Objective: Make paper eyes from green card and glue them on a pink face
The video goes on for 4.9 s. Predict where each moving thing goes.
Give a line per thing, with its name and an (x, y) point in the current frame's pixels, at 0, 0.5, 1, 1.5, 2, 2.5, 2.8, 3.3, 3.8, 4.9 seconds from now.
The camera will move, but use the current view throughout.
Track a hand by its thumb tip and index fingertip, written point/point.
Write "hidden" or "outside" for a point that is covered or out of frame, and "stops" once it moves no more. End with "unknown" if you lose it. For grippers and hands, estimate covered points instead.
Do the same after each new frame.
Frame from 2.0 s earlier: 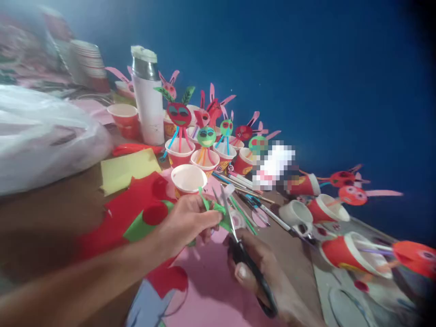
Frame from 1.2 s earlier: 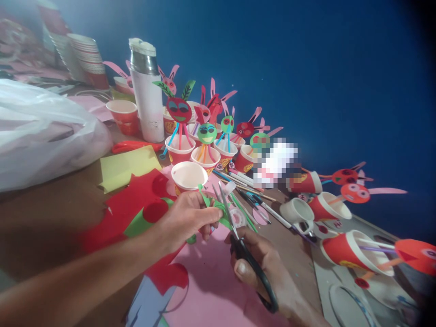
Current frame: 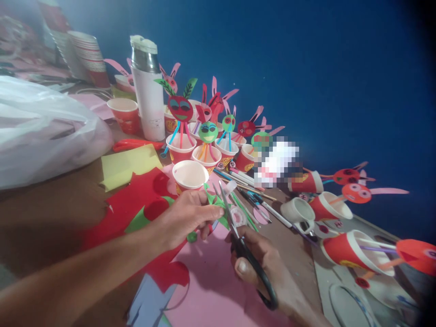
left hand: (227, 212)/(215, 218) (226, 214)/(217, 221) (223, 215)/(218, 218) (223, 217)/(207, 224) (223, 217)/(205, 225) (226, 212)/(217, 219) (224, 215)/(216, 219) (223, 216)/(215, 219) (222, 216)/(215, 219) (219, 217)/(214, 221)

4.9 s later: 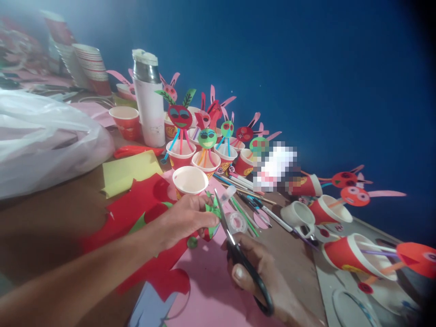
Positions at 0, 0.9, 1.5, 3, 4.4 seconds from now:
black-handled scissors: (234, 248) (234, 249) (236, 246) (256, 245) (261, 238)
small green card piece: (213, 213) (212, 213) (215, 207) (212, 197) (217, 202)
left hand: (219, 223)/(214, 227) (220, 222)/(212, 228) (224, 216)/(219, 224) (214, 205)/(210, 215) (224, 210)/(217, 220)
right hand: (232, 274)/(224, 256) (230, 276)/(227, 258) (232, 270)/(229, 255) (270, 263)/(243, 260) (272, 253)/(246, 249)

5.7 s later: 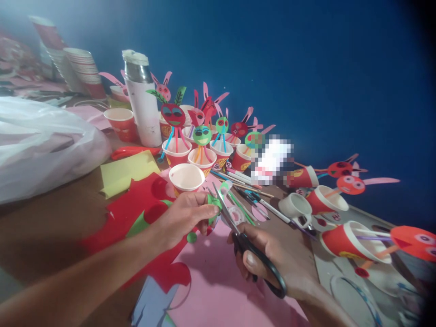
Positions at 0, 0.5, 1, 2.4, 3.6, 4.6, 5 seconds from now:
left hand: (223, 208)/(216, 218) (223, 214)/(216, 224) (223, 216)/(217, 225) (220, 218)/(214, 224) (221, 215)/(213, 222) (217, 218)/(206, 222) (216, 218)/(205, 221)

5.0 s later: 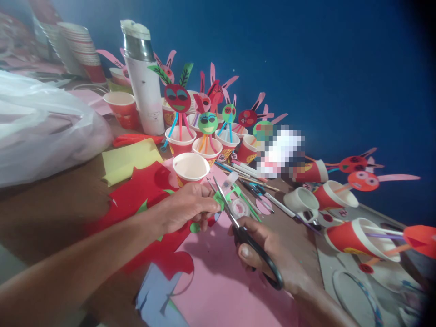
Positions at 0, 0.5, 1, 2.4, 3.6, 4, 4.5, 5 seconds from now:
left hand: (221, 209)/(209, 212) (228, 205)/(215, 211) (223, 207)/(212, 210) (226, 205)/(212, 212) (219, 209)/(208, 210) (219, 210)/(206, 212) (222, 206)/(210, 212) (228, 200)/(217, 207)
right hand: (237, 251)/(235, 240) (239, 246)/(234, 235) (237, 249)/(233, 239) (238, 247)/(233, 236) (234, 253)/(234, 242) (234, 252)/(233, 241) (233, 253)/(234, 241) (237, 239)/(234, 233)

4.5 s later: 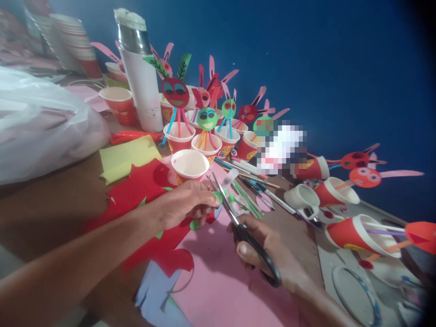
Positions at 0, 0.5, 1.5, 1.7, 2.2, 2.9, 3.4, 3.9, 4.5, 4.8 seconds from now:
small green card piece: (219, 196) (219, 188) (214, 190) (213, 190) (213, 190) (212, 190) (212, 192) (213, 193) stops
left hand: (221, 204)/(209, 210) (227, 198)/(216, 204) (219, 199)/(213, 205) (219, 200)/(213, 205) (220, 200)/(213, 205) (218, 199)/(211, 208) (217, 203)/(209, 211) (216, 202)/(208, 210) (222, 198)/(215, 205) (219, 201)/(213, 206)
right hand: (233, 251)/(234, 239) (236, 236)/(233, 230) (234, 246)/(228, 238) (234, 245)/(228, 236) (233, 246)/(231, 237) (232, 247)/(231, 238) (231, 251)/(229, 240) (229, 251)/(230, 237) (231, 243)/(232, 233) (232, 248)/(230, 236)

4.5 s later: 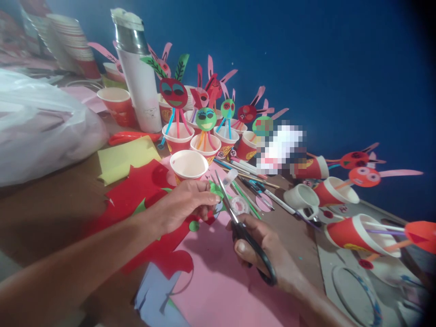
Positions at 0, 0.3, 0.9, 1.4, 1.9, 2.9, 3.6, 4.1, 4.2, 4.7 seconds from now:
left hand: (221, 200)/(214, 206) (218, 202)/(213, 207) (218, 205)/(211, 208) (216, 204)/(209, 207) (223, 200)/(215, 206) (217, 206)/(210, 210) (219, 199)/(210, 205) (219, 205)/(208, 210) stops
right hand: (231, 245)/(232, 235) (231, 250)/(230, 238) (231, 253)/(229, 238) (230, 253)/(231, 239) (231, 246)/(231, 235) (229, 255)/(230, 240) (230, 250)/(227, 235) (229, 258)/(229, 239) stops

